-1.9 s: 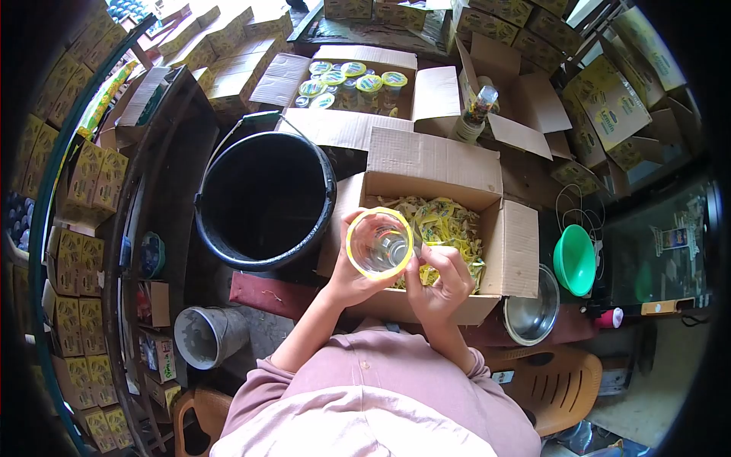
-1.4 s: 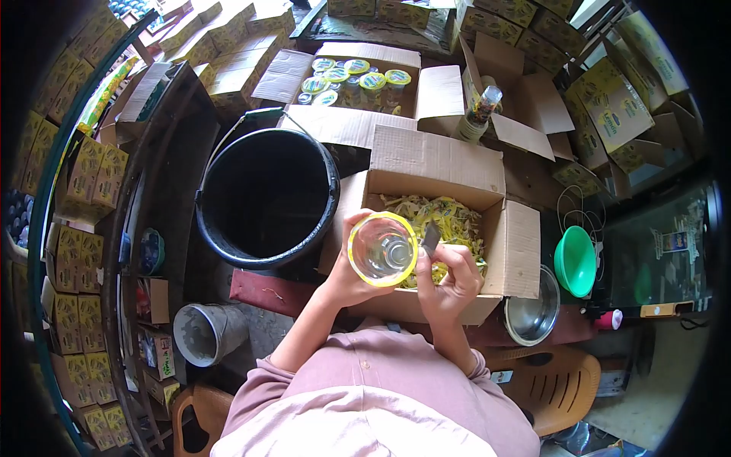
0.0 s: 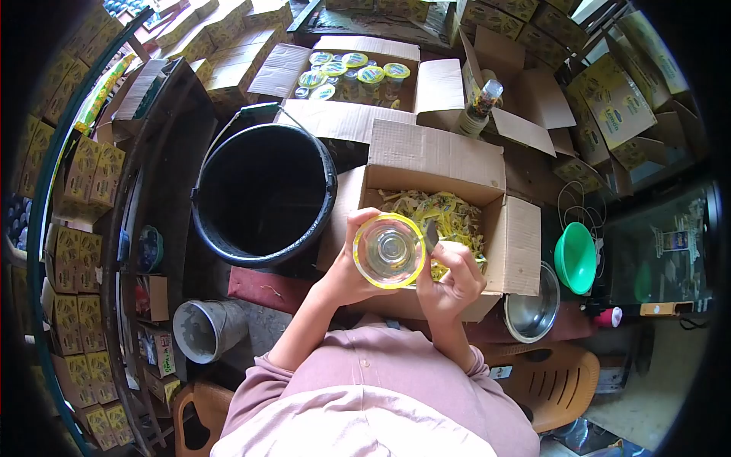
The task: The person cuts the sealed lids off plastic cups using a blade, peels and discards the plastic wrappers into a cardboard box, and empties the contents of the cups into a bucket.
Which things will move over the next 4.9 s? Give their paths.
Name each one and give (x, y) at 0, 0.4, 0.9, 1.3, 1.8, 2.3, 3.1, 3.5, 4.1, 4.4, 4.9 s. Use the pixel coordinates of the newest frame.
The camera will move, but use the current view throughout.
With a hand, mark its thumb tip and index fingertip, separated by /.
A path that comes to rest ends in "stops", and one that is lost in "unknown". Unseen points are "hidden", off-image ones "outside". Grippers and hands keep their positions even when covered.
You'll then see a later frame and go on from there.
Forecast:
clear plastic cup with yellow rim: (389, 249) (386, 243) (388, 251) (389, 250) (390, 255) (392, 264) (391, 253) (389, 251) (388, 255) (383, 250) (391, 261)
left hand: (405, 282)/(383, 214) (405, 276)/(375, 206) (401, 285)/(389, 217) (401, 286)/(387, 213) (399, 294)/(391, 215) (393, 306)/(401, 231) (399, 288)/(393, 223) (394, 281)/(399, 224) (401, 293)/(405, 231) (401, 283)/(396, 227) (397, 295)/(403, 237)
right hand: (423, 251)/(430, 242) (420, 259)/(426, 256) (421, 256)/(430, 253) (421, 257)/(432, 257) (421, 258)/(428, 254) (421, 257)/(433, 254) (424, 251)/(435, 248) (425, 252)/(432, 248) (422, 251)/(431, 241) (421, 258)/(425, 250) (424, 254)/(432, 250)

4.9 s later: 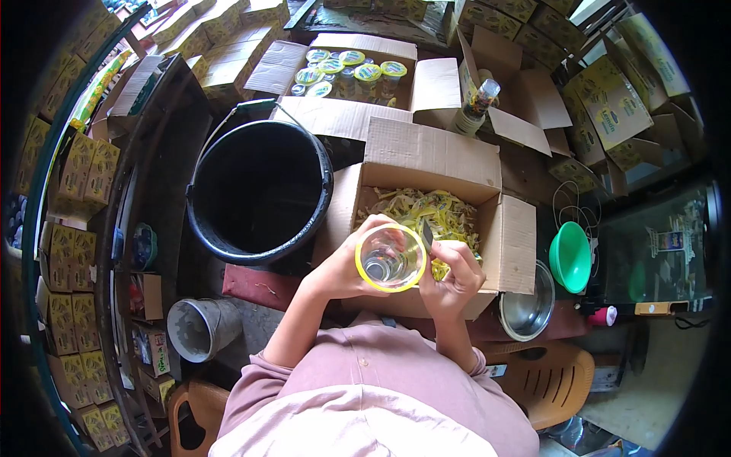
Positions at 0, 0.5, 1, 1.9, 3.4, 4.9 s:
left hand: (394, 292)/(400, 234) (394, 287)/(402, 235) (392, 292)/(405, 244) (387, 287)/(402, 236) (384, 287)/(402, 240) (384, 292)/(404, 251)

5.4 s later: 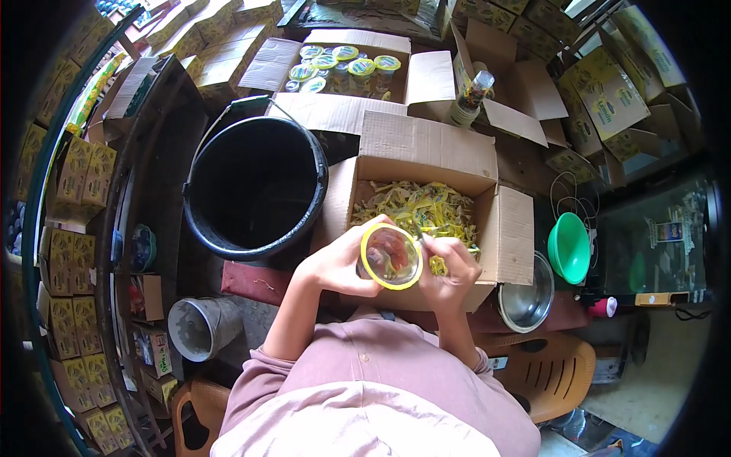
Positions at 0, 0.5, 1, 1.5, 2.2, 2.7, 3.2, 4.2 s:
clear plastic cup with yellow rim: (388, 257) (370, 285) (267, 190) (259, 189) (248, 190) (248, 192) (249, 192) (269, 202)
small metal blade: (418, 233) (442, 238) (437, 251) (484, 275) (499, 278) stops
left hand: (384, 285)/(399, 244) (385, 298)/(378, 241) (239, 184)/(257, 172) (235, 193)/(251, 176) (220, 200)/(236, 178) (217, 202)/(232, 182) (220, 200)/(236, 181) (209, 215)/(228, 203)
right hand: (422, 247)/(424, 236) (451, 251)/(448, 239) (440, 264)/(441, 252) (479, 278)/(494, 267) (494, 279)/(519, 270) (490, 253)/(492, 251) (423, 229)/(430, 232) (287, 200)/(288, 176)

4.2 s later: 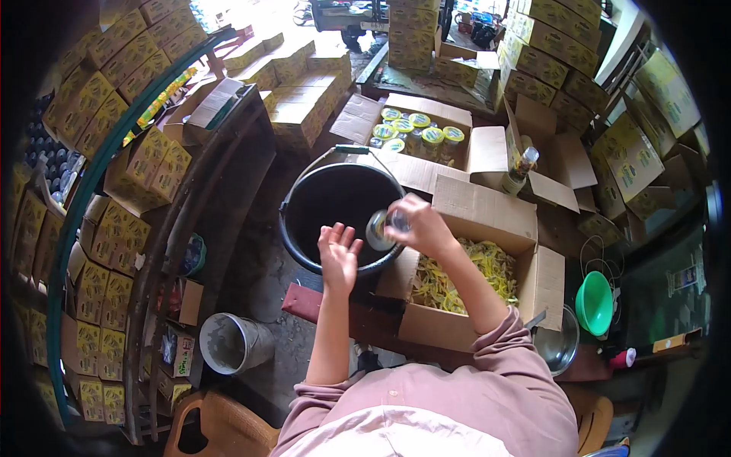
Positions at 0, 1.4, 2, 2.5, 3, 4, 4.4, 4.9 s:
clear plastic cup with yellow rim: (387, 226) (529, 160) stops
left hand: (319, 230)/(332, 225) (365, 236)/(346, 230) (366, 236)/(347, 229) (366, 236)/(351, 232) (358, 240)/(345, 239) (356, 262)/(339, 257) stops
right hand: (390, 231)/(393, 213) (514, 172)/(534, 159) (510, 180)/(527, 166) (610, 281)/(614, 281) (578, 325)/(581, 326) (581, 323)/(583, 324) (583, 326)/(585, 327) (586, 330)/(587, 332)

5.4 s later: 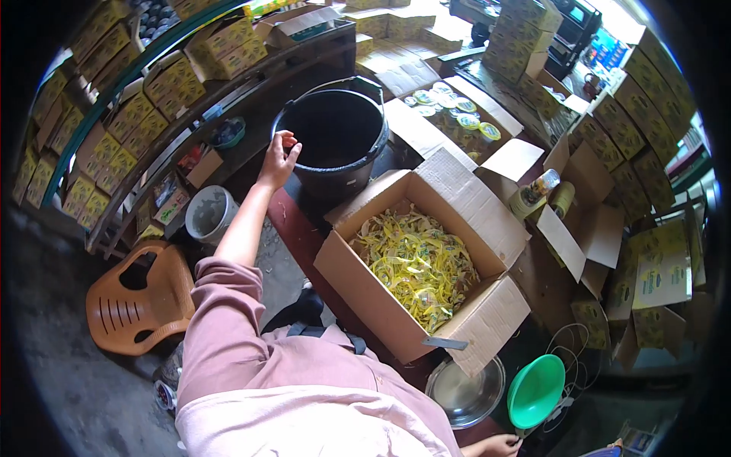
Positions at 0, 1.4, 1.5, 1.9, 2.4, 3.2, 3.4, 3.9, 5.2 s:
small metal blade: (445, 343) (445, 343) (445, 343) (445, 343) (451, 349) (451, 347) (412, 273) (309, 109) (303, 112)
plastic cup with yellow printed lid: hidden (478, 125) (479, 115) (350, 191) (317, 125) (319, 123) (321, 123) (316, 113) (319, 116)
left hand: (299, 145)/(290, 134) (294, 117)/(293, 111) (295, 120)/(292, 111) (342, 224)/(376, 186) (325, 122)/(327, 103) (330, 132)/(325, 109) (329, 139)/(330, 111) (324, 130)/(320, 96) (322, 132)/(325, 100)
right hand: (522, 434)/(524, 437) (473, 130)/(487, 118) (475, 122)/(489, 105) (314, 186)/(346, 152) (443, 347)/(441, 359) (444, 348)/(453, 350) (423, 269)/(438, 271) (304, 127)/(311, 114) (305, 131)/(305, 119)

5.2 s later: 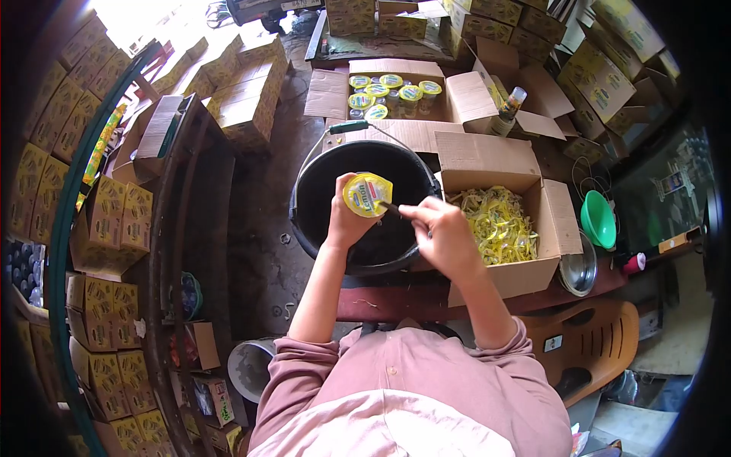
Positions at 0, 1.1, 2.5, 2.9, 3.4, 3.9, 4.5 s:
small metal blade: (389, 208) (393, 202) (440, 237) (474, 271) (496, 264) (528, 264) (526, 263)
plastic cup with yellow printed lid: (367, 197) (379, 206) (346, 225) (331, 213) (336, 221) (344, 222) (343, 221)
left hand: (385, 209)/(359, 176) (393, 223)/(378, 185) (375, 231)/(361, 196) (354, 216)/(353, 200) (355, 236)/(353, 225) (359, 246)/(350, 236) (366, 246)/(352, 225)
right hand: (420, 223)/(404, 212) (419, 210)/(398, 205) (446, 253)/(443, 243) (472, 270)/(472, 264) (487, 265)/(492, 258) (517, 263)/(522, 256) (516, 261)/(523, 252)

